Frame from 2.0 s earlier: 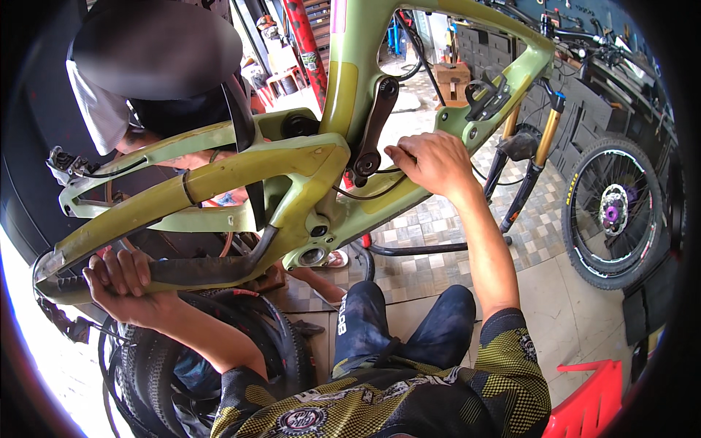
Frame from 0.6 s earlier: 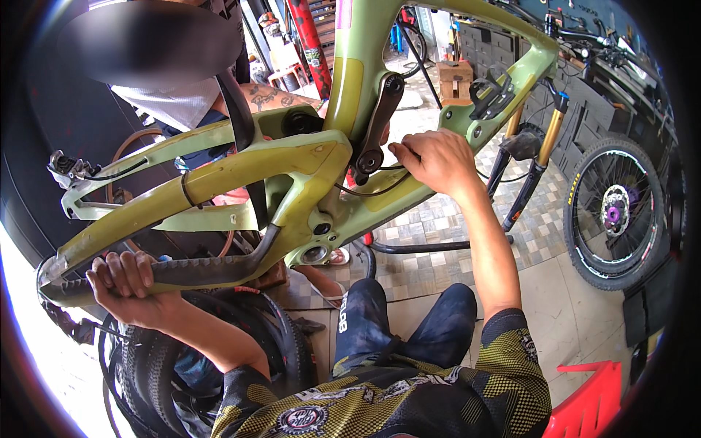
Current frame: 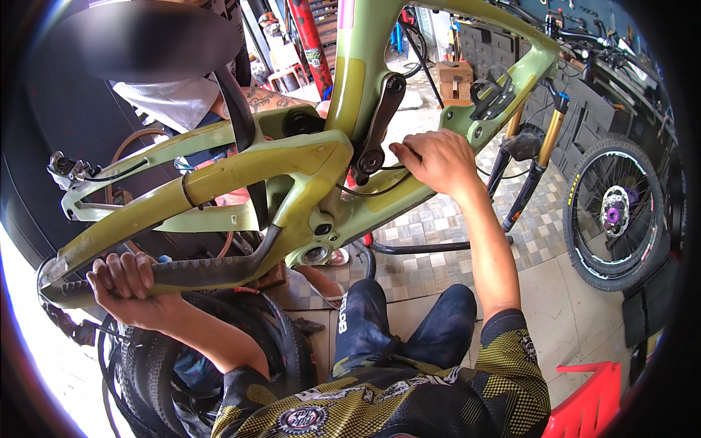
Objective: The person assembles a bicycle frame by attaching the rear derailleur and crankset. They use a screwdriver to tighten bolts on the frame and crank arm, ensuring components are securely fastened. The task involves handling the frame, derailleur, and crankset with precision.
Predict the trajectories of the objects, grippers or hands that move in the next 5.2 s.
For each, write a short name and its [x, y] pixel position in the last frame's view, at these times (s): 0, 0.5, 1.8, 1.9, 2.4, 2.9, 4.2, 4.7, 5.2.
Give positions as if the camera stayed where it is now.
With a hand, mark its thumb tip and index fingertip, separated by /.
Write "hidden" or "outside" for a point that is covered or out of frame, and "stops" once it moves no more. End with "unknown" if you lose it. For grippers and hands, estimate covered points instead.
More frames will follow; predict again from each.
green bicycle frame: [331, 164] [332, 167] [334, 166] [334, 166] [335, 165] [335, 165] [333, 167] [299, 169] [228, 248]
left hand: [89, 273]/[109, 287] [87, 271]/[106, 285] [88, 269]/[107, 283] [88, 269]/[107, 283] [89, 270]/[108, 284] [90, 271]/[110, 286] [86, 270]/[106, 284] [78, 269]/[95, 284] [69, 278]/[81, 284]
right hand: [394, 148]/[416, 156] [394, 149]/[416, 157] [395, 148]/[416, 156] [394, 148]/[416, 156] [397, 147]/[418, 155] [396, 147]/[417, 155] [394, 149]/[415, 156] [410, 166]/[417, 165] [431, 222]/[431, 213]

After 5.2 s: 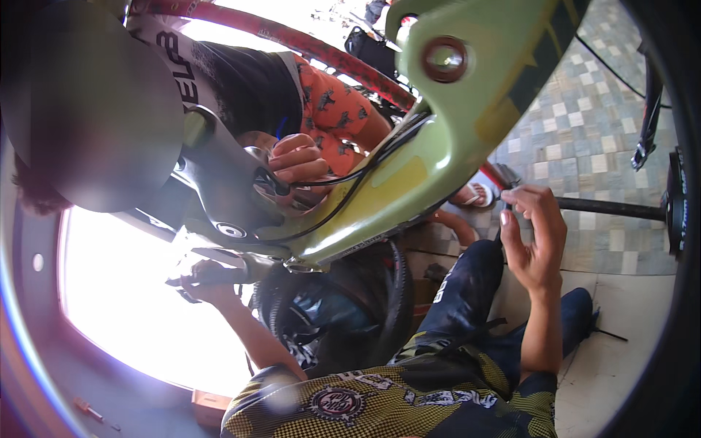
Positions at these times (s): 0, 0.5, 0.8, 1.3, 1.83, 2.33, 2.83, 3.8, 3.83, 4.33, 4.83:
green bicycle frame: [318, 219] [310, 177] [316, 178] [327, 177] [335, 174] [336, 170] [351, 198] [330, 190] [333, 189] [337, 177] [334, 170]
left hand: [184, 272]/[193, 273] [180, 273]/[193, 277] [176, 271]/[190, 274] [177, 270]/[192, 272] [174, 271]/[190, 273] [168, 271]/[183, 274] [186, 273]/[200, 271] [210, 302]/[202, 276] [210, 301]/[203, 275] [216, 306]/[209, 278] [215, 292]/[209, 272]
right hand: [511, 212]/[511, 197] [492, 246]/[497, 244] [500, 262]/[506, 258] [503, 263]/[509, 258] [500, 266]/[507, 261] [496, 267]/[503, 262] [470, 277]/[469, 257] [395, 274]/[335, 176] [403, 274]/[338, 176] [411, 275]/[361, 145] [398, 278]/[344, 147]

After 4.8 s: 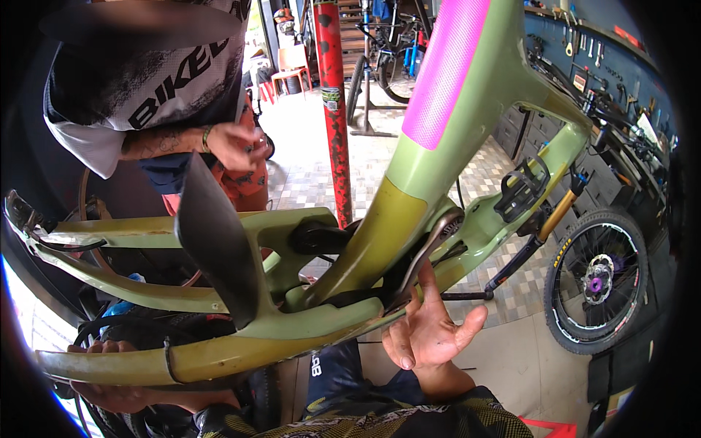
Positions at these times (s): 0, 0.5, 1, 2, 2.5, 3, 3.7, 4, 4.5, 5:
blue T-handle hex key: hidden hidden [444, 363] [440, 366] [432, 346] [412, 373] [468, 421] [586, 369] [528, 423] [437, 414]
green bicycle frame: [361, 263] [356, 258] [340, 247] [282, 250] [339, 258] [347, 280] [357, 272] [357, 272] [357, 272] [370, 272]
left hand: [79, 377]/[70, 345] [73, 367]/[88, 365] [82, 354]/[103, 357] [86, 341]/[92, 341] [106, 347]/[124, 337] [139, 371]/[167, 359] outside [101, 321]/[166, 322] [249, 177]/[269, 189] [337, 257]/[350, 258]
right hand: [492, 306]/[420, 254] [491, 317]/[422, 261] [421, 411]/[452, 409] [431, 371]/[443, 366] [432, 354]/[434, 354] [402, 383]/[411, 382] [456, 432]/[478, 404] [596, 389]/[601, 312] [575, 380]/[572, 367] [488, 382]/[487, 371]

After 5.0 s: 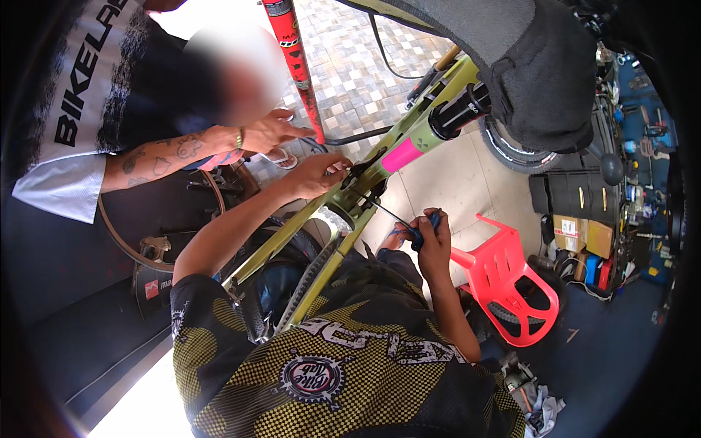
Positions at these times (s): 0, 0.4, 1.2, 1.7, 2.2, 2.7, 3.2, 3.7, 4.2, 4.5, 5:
blue T-handle hex key: [412, 230] [409, 227] [408, 228] [408, 228] [414, 224] [412, 222] [409, 226] [414, 221] [414, 213] [397, 226] [399, 223]
left hand: [345, 174]/[347, 166] [336, 180]/[337, 174] [344, 187]/[353, 171] [350, 203]/[351, 196] [353, 196]/[355, 190] [354, 196]/[356, 190] [353, 195]/[355, 189] [351, 194]/[355, 187] [352, 193]/[356, 189] [349, 195]/[353, 188] [329, 183]/[335, 179]
right hand: [425, 217]/[424, 212] [420, 214]/[419, 211] [400, 236]/[412, 225] [425, 235]/[420, 226] [416, 236]/[412, 228] [412, 244]/[405, 241] [420, 232]/[413, 218] [414, 241]/[412, 230] [410, 235]/[412, 221] [414, 236]/[413, 215] [406, 229]/[391, 221]

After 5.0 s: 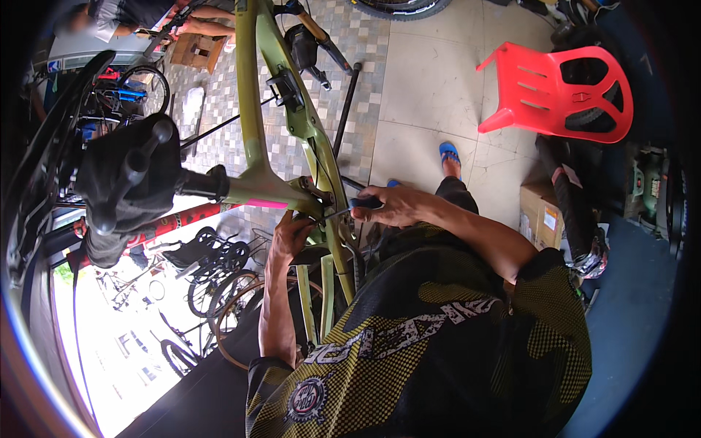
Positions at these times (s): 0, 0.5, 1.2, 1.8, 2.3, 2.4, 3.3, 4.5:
left hand: [309, 228]/[310, 220] [308, 234]/[308, 224] [314, 232]/[309, 216] [315, 230]/[313, 210] [302, 256]/[309, 256] [302, 275]/[323, 283] [305, 280]/[318, 295] [304, 279]/[317, 294]
right hand: [352, 214]/[366, 201] [353, 219]/[350, 179] [367, 224]/[354, 197] [367, 221]/[362, 201] [364, 206]/[364, 209] [363, 205]/[359, 205] [360, 202]/[354, 198] [365, 204]/[362, 168]

